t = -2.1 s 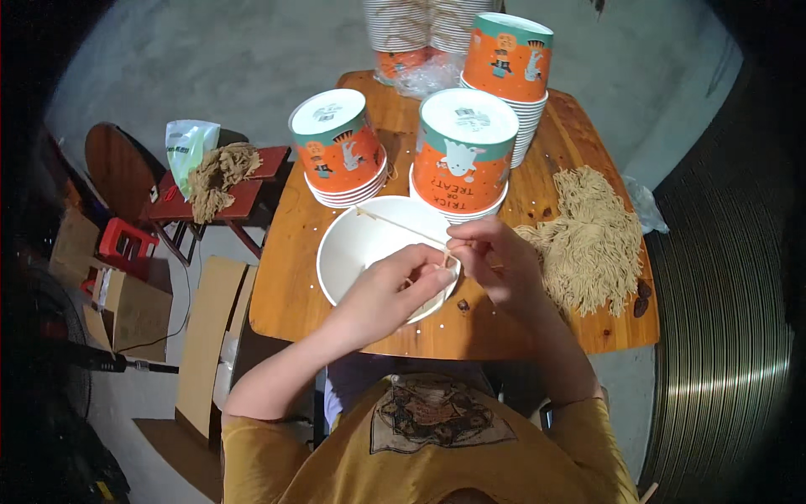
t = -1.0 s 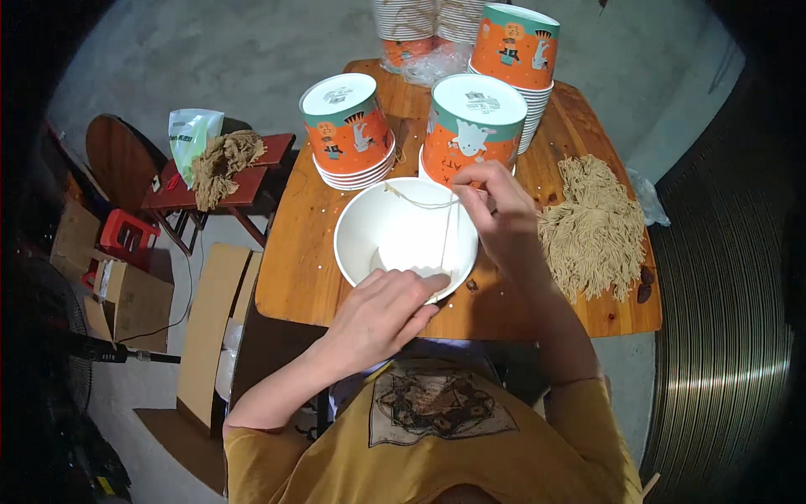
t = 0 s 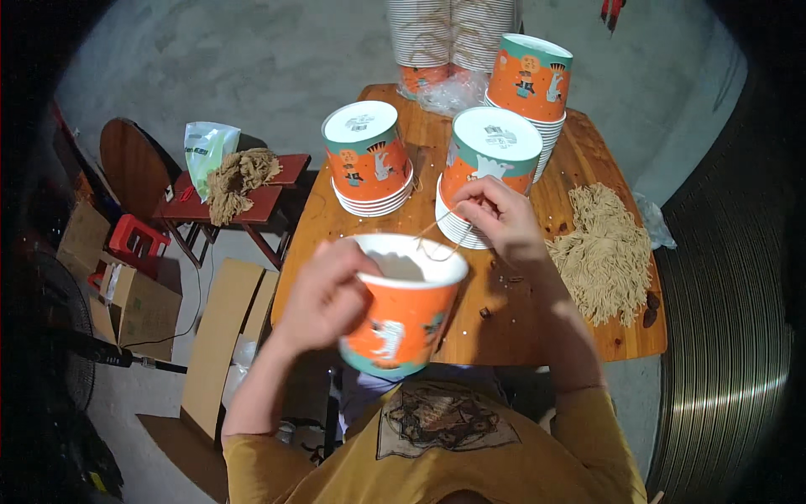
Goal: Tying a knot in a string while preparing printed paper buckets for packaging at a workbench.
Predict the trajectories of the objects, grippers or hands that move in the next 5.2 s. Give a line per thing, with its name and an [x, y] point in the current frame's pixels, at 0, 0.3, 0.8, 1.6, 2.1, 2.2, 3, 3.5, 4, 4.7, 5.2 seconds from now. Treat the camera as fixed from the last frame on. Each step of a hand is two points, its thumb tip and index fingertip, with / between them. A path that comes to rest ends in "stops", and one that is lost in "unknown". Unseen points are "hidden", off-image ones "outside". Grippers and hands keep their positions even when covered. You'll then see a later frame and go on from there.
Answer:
orange Halloween paper bucket: [401, 304] [360, 208] [374, 124] [370, 140] [375, 145] stops
orange Halloween paper bucket: [491, 159] [491, 159] [491, 159] [477, 165] [474, 163] [479, 163] [478, 157] [521, 126] [466, 268] [426, 244] [427, 244]
tan twine string: [441, 223] [424, 147] hidden hidden hidden hidden hidden hidden hidden hidden hidden
left hand: [361, 286]/[371, 276] [317, 153]/[328, 139] [331, 93]/[354, 103] [380, 196]/[336, 177] [469, 234]/[425, 183] [443, 209]/[414, 160] [474, 232]/[432, 164] [474, 183]/[467, 144] [453, 300]/[452, 293] [440, 307]/[448, 282] [441, 334]/[447, 322]
right hand: [464, 208]/[461, 204] [461, 172]/[445, 157] [430, 90]/[415, 97] [481, 156]/[489, 148] [480, 148]/[488, 141] [487, 149]/[495, 142] [477, 142]/[485, 135] [629, 173]/[624, 159] [527, 255]/[527, 250] [447, 348]/[451, 339] [449, 329]/[443, 334]

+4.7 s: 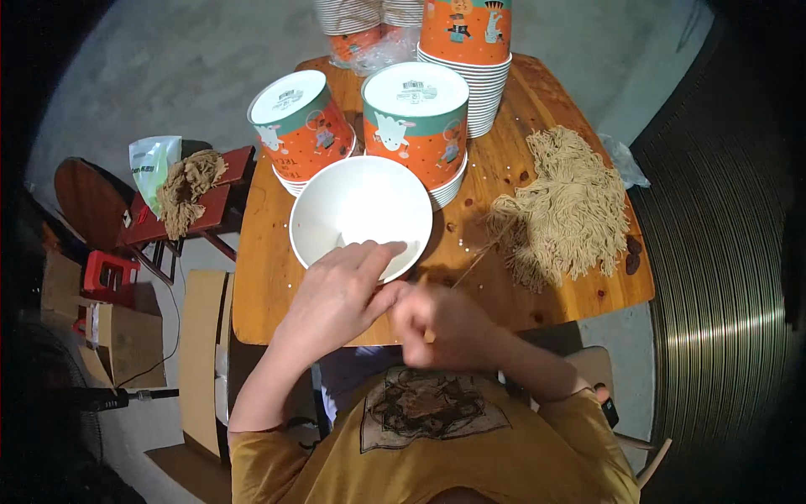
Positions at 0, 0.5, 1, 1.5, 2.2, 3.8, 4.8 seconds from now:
orange Halloween paper bucket: [361, 219] [357, 220] [358, 216] [323, 234] [331, 241] [333, 235] [354, 228]
tan twine string: [470, 270] [469, 277] [453, 300] [397, 248] [398, 250] [377, 251] [416, 238]
left hand: [389, 286]/[394, 257] [393, 317]/[397, 304] [404, 271]/[399, 238] [293, 250]/[302, 221] [288, 261]/[295, 225] [342, 250]/[360, 234] [410, 231]/[411, 231]
right hand: [405, 330]/[407, 320] [403, 310]/[398, 315] [408, 337]/[412, 331] [362, 253]/[361, 245] [337, 261]/[340, 251] [369, 250]/[379, 241] [417, 236]/[410, 226]

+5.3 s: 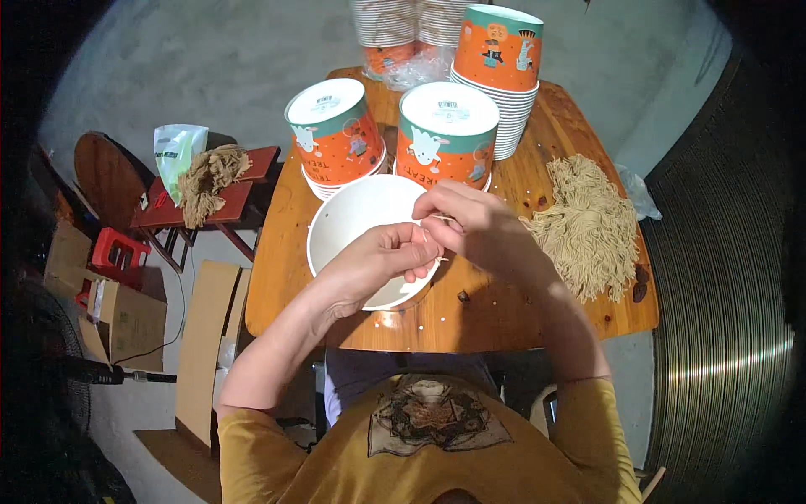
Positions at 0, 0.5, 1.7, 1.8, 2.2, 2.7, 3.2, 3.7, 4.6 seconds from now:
tan twine string: [440, 220] [449, 251] [446, 257] [455, 254] [456, 247] [454, 250] [456, 261] [445, 271] [444, 271]
left hand: [434, 246]/[439, 254] [437, 240]/[442, 246] [431, 266]/[433, 237] [431, 266]/[434, 229] [430, 268]/[440, 224] [437, 266]/[432, 261] [434, 266]/[430, 259] [424, 274]/[427, 267] [428, 277]/[430, 254]
right hand: [432, 225]/[430, 217] [449, 261]/[459, 253] [452, 254]/[457, 250] [446, 261]/[455, 255] [445, 260]/[453, 257] [449, 259]/[454, 259] [454, 267]/[463, 264] [459, 271]/[464, 270] [452, 276]/[458, 266]

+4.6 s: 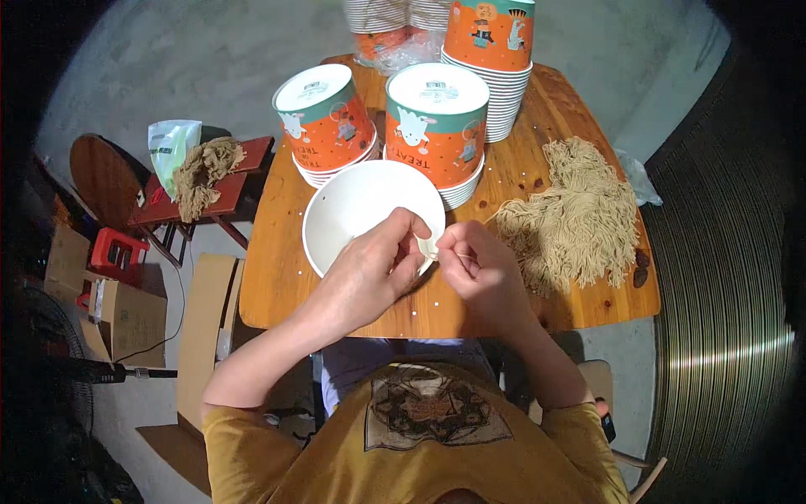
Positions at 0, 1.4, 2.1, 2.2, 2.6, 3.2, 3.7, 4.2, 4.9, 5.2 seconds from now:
left hand: [417, 261]/[420, 237] [422, 253]/[415, 245] [427, 251]/[422, 245] [426, 250]/[421, 245] [425, 250]/[423, 246] [430, 251]/[425, 218] [432, 246]/[428, 218] [438, 256]/[439, 229] [430, 254]/[429, 250] [430, 244]/[425, 245]

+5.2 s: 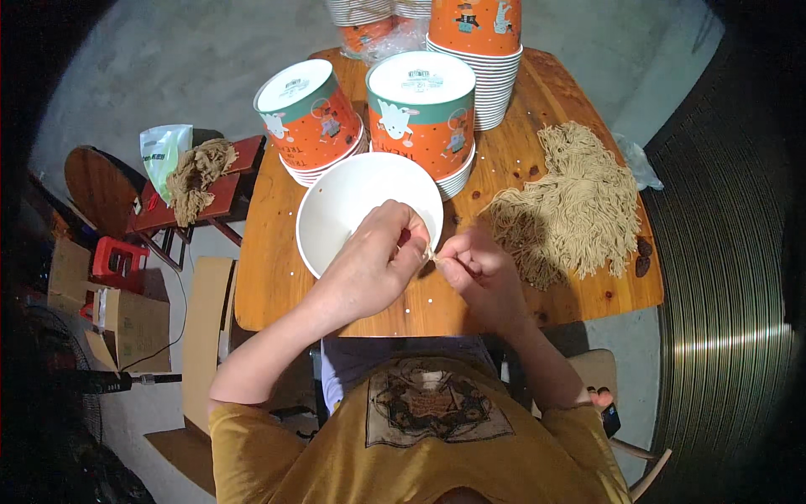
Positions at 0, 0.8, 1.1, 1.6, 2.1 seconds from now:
orange Halloween paper bucket: [369, 222] [361, 219] [345, 218] [348, 227] [348, 219]
tan twine string: [433, 256] [445, 257] [418, 264] [353, 247] [365, 232]
left hand: [418, 241]/[413, 242] [411, 282]/[402, 246] [368, 285]/[365, 256] [349, 283]/[337, 273] [363, 266]/[355, 267]
right hand: [444, 263]/[447, 259] [474, 255]/[473, 245] [463, 258]/[469, 249] [357, 215]/[362, 205] [367, 208]/[377, 207]

